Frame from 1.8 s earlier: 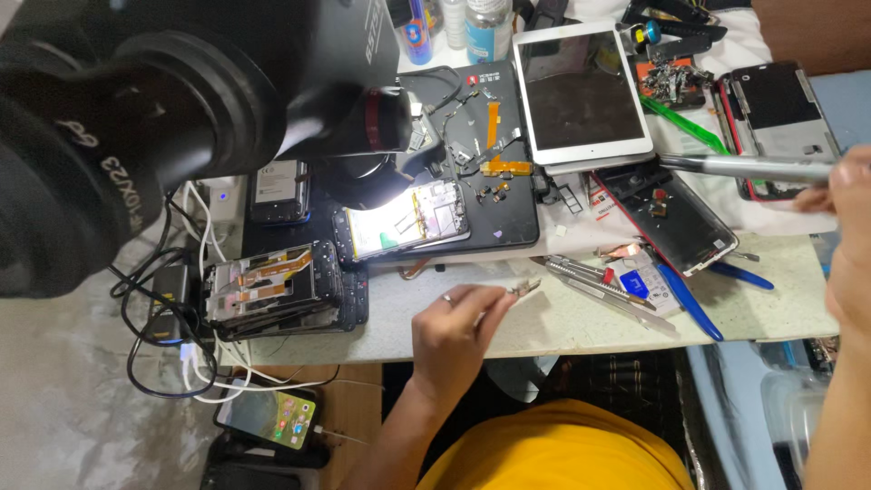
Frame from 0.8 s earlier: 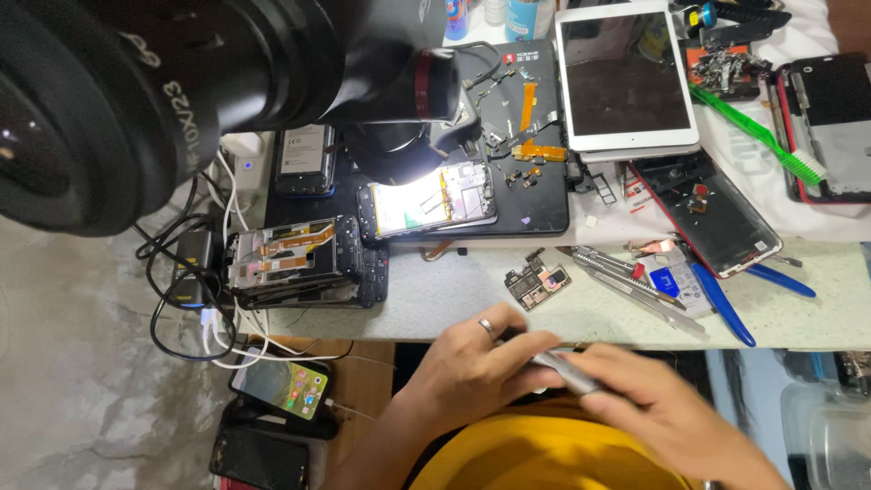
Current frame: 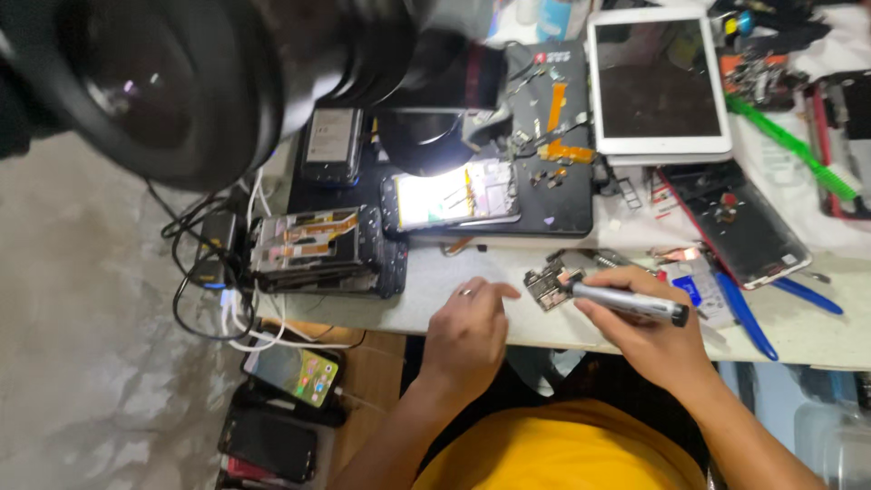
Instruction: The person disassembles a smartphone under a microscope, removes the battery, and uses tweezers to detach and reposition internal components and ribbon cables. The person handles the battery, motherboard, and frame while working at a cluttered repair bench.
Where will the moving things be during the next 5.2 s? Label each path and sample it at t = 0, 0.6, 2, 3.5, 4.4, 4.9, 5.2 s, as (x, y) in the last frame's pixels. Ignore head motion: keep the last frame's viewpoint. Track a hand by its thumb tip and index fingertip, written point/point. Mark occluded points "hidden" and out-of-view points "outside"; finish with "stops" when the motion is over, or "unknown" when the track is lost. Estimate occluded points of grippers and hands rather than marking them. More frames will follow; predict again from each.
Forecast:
silver marker with black cap: (629, 302) (606, 297) (607, 295) (545, 295) (571, 297) (587, 303) (591, 307)
small phone motherboard: (553, 283) (553, 283) (553, 283) (555, 275) (631, 301) (815, 438) hidden
left hand: (505, 309)/(514, 293) (544, 308)/(526, 269) (544, 310)/(524, 269) (529, 304)/(518, 246) (526, 298)/(522, 287) (533, 307)/(529, 293) (538, 307)/(535, 292)
right hand: (585, 309)/(589, 290) (581, 299)/(582, 279) (579, 298)/(582, 277) (587, 310)/(571, 267) (623, 334)/(652, 276) (808, 446)/(798, 417) outside

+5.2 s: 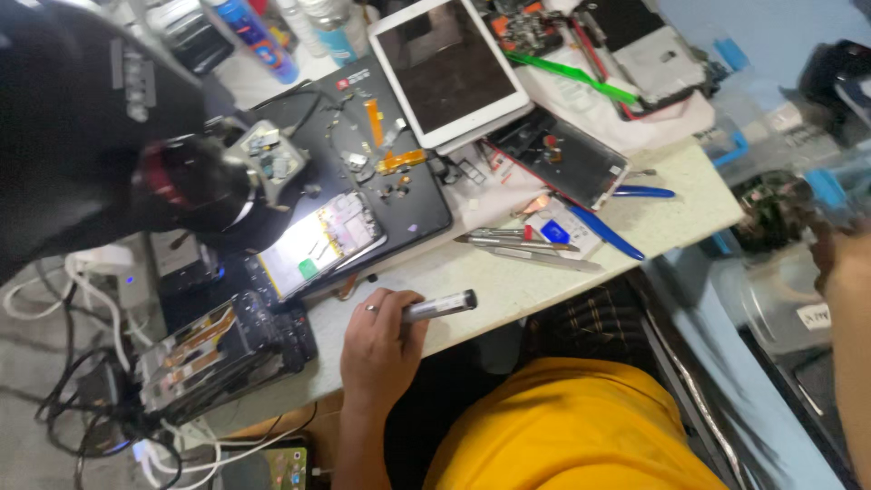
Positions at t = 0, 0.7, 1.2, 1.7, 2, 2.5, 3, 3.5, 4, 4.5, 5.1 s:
silver marker with black cap: (437, 306) (429, 304) (518, 214) (598, 17) (587, 39) (558, 52) stops
opened phone frame with yellow-edged battery: (317, 246) (317, 246) (317, 246) (317, 246) (317, 246) (314, 240) (321, 239) (325, 244) (385, 250) (413, 288) (413, 284)
small black SIM tray: (313, 246) (313, 246) (313, 246) (313, 246) (313, 246) (313, 246) (318, 245) (321, 255) (386, 261) hidden hidden
left hand: (425, 313)/(414, 302) (440, 319)/(425, 298) (417, 308)/(395, 288) (417, 307)/(399, 293) (416, 309)/(400, 296) (325, 282)/(274, 249) (320, 277)/(284, 235) (326, 282)/(290, 254) (388, 300)/(334, 237) (400, 294)/(384, 268) (401, 289)/(388, 266)
right hand: (816, 226)/(802, 224) (475, 312)/(453, 276) (566, 232)/(555, 201) (607, 49)/(618, 30) (589, 78)/(610, 64) (436, 230)/(431, 196) (386, 287)/(385, 249) (398, 287)/(397, 258) (406, 252)/(402, 238) (395, 283)/(380, 256) (553, 140)/(553, 130)

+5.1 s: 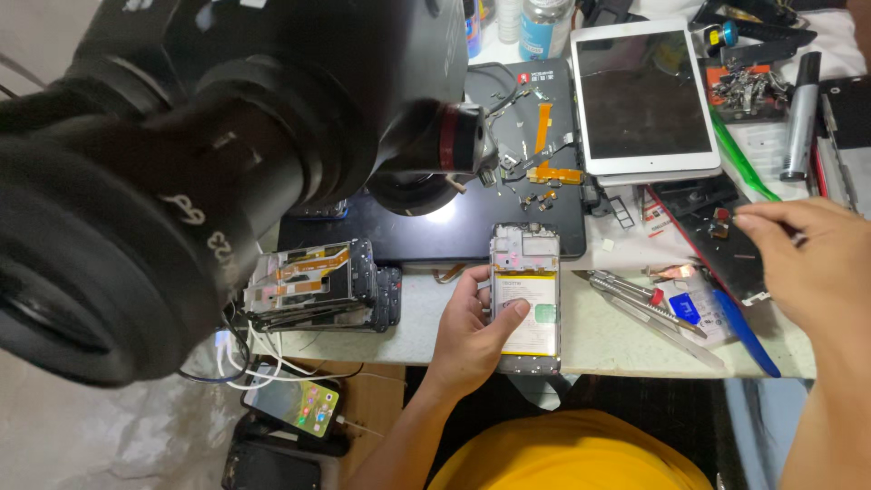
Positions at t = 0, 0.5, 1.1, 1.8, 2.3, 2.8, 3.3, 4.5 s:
left hand: (522, 305)/(512, 275) (530, 305)/(512, 269) (546, 308)/(525, 274) (551, 316)/(534, 270) (548, 320)/(534, 266) (550, 321)/(536, 264) (554, 311)/(539, 266) (541, 309)/(540, 293)
right hand: (748, 214)/(752, 203) (547, 324)/(564, 277) (557, 325)/(560, 284) (561, 329)/(570, 283) (566, 330)/(572, 282) (572, 330)/(576, 282) (568, 329)/(579, 287) (575, 291)/(581, 288)

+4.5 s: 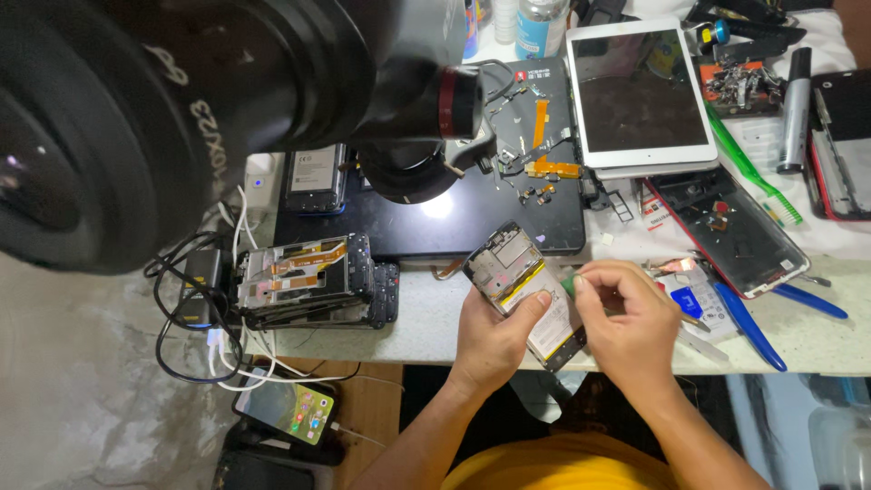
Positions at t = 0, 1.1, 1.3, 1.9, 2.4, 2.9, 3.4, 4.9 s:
opened phone frame with yellow-edged battery: (528, 295) (526, 293) (525, 292) (519, 291) (567, 271) (608, 270) (615, 274) (619, 275)
left hand: (544, 296)/(543, 281) (560, 283)/(553, 273) (562, 283)/(555, 276) (551, 287)/(548, 275) (556, 313)/(545, 266) (555, 330)/(558, 277) (559, 337)/(561, 281) (560, 340)/(561, 286)
right hand: (578, 279)/(584, 276) (584, 316)/(578, 306) (582, 322)/(575, 307) (568, 329)/(571, 309) (590, 310)/(593, 296) (581, 313)/(600, 263) (567, 319)/(609, 268) (559, 320)/(603, 268)

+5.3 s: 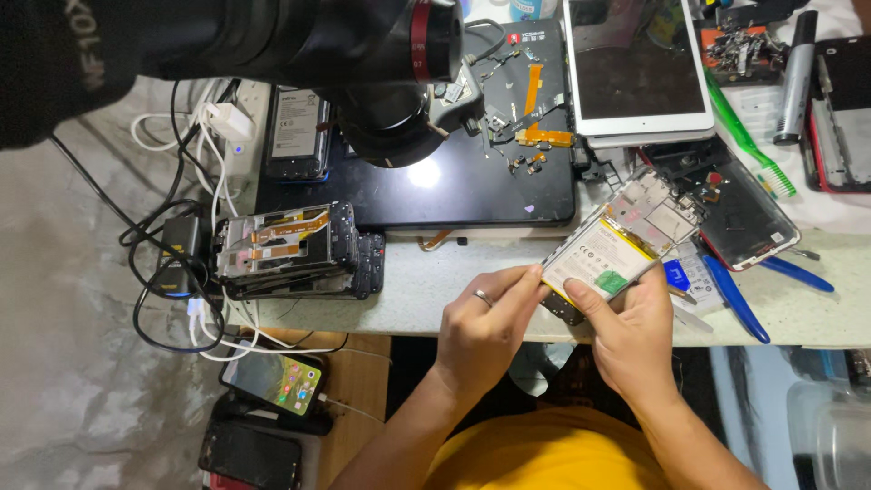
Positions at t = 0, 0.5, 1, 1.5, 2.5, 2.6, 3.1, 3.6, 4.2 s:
opened phone frame with yellow-edged battery: (615, 248) (611, 250) (604, 245) (603, 249) (602, 246) (600, 248) (607, 248) (600, 248) (597, 251)
left hand: (538, 292)/(536, 269) (534, 286)/(523, 302) (527, 281)/(521, 279) (530, 275)/(519, 283) (531, 272)/(527, 270) (534, 277)/(530, 268) (538, 266)/(530, 266) (544, 263)/(537, 267) (548, 258)/(542, 256)

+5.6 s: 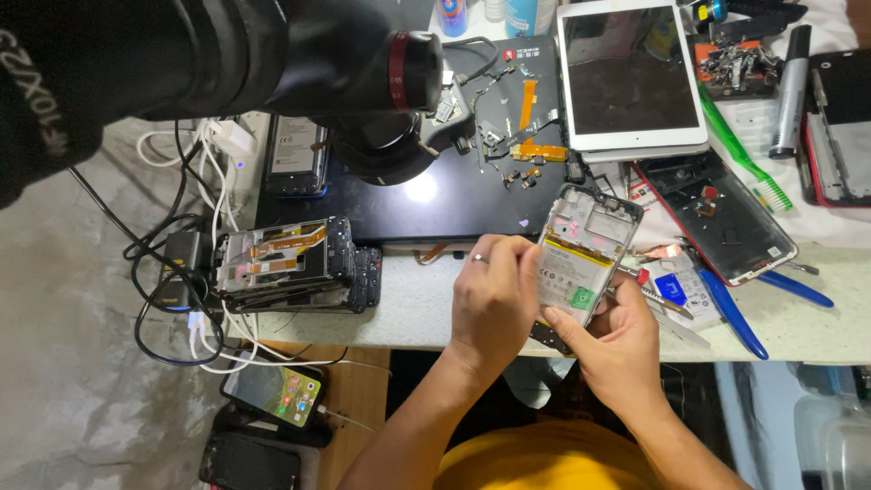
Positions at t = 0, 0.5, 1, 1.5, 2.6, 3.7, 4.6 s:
opened phone frame with yellow-edged battery: (578, 265) (561, 273) (555, 268) (532, 267) (543, 277) (527, 337) (533, 367)
left hand: (535, 248)/(528, 250) (548, 267)/(552, 254) (521, 267)/(551, 249) (488, 253)/(559, 241) (512, 276)/(566, 267) (470, 297)/(565, 288) (485, 307)/(575, 336)
right hand: (553, 314)/(577, 269) (566, 312)/(571, 264) (607, 287)/(579, 277) (577, 285)/(549, 272) (550, 302)/(576, 328) (562, 351)/(584, 343) (568, 390)/(600, 408)

